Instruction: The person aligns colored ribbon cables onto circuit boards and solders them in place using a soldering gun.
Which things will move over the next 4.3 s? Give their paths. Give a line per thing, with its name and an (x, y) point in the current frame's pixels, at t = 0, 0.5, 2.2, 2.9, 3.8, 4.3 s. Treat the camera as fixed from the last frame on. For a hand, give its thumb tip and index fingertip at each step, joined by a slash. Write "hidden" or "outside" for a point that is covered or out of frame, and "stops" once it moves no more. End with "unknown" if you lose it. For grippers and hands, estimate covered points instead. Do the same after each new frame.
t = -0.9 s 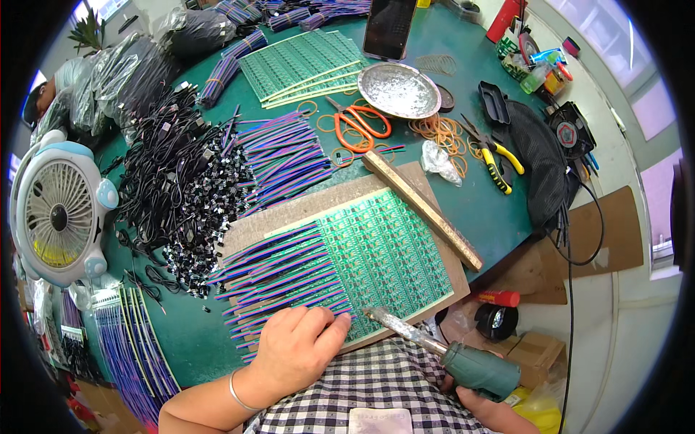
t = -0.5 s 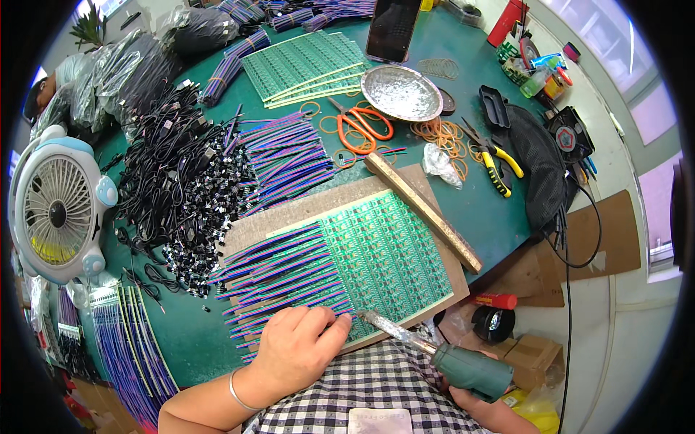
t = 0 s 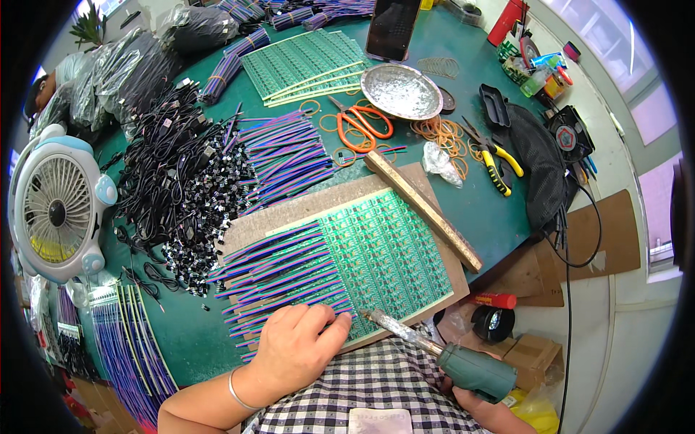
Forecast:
green soldering gun: (457, 361) (459, 364) (451, 365) (485, 314) (478, 316) (465, 323)
small bunch of colored ribbon cables: hidden hidden hidden hidden (283, 122) (317, 305)
right hand: (442, 385)/(443, 368) (442, 389)/(446, 362) (445, 384)/(446, 373) (472, 343)/(462, 320) (465, 345)/(458, 325) (460, 355)/(456, 325)

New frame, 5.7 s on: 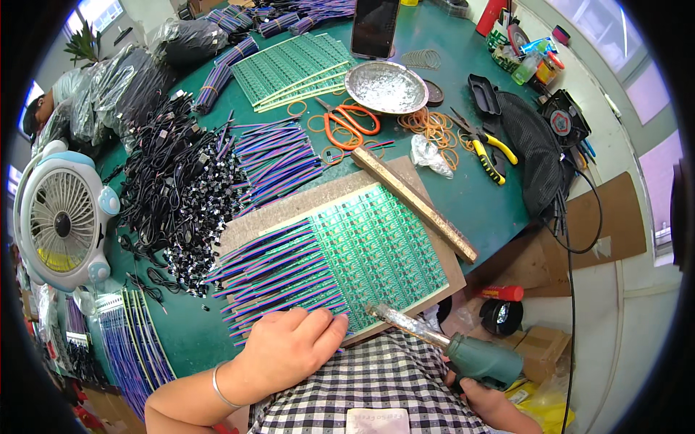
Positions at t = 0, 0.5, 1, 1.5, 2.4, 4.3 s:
green soldering gun: (466, 353) (451, 361) (455, 360) (463, 356) (454, 361) (461, 360)
right hand: (460, 380)/(448, 358) (443, 386)/(447, 360) (444, 382)/(443, 368) (444, 374)/(444, 341) (442, 386)/(440, 380) (449, 390)/(451, 362)

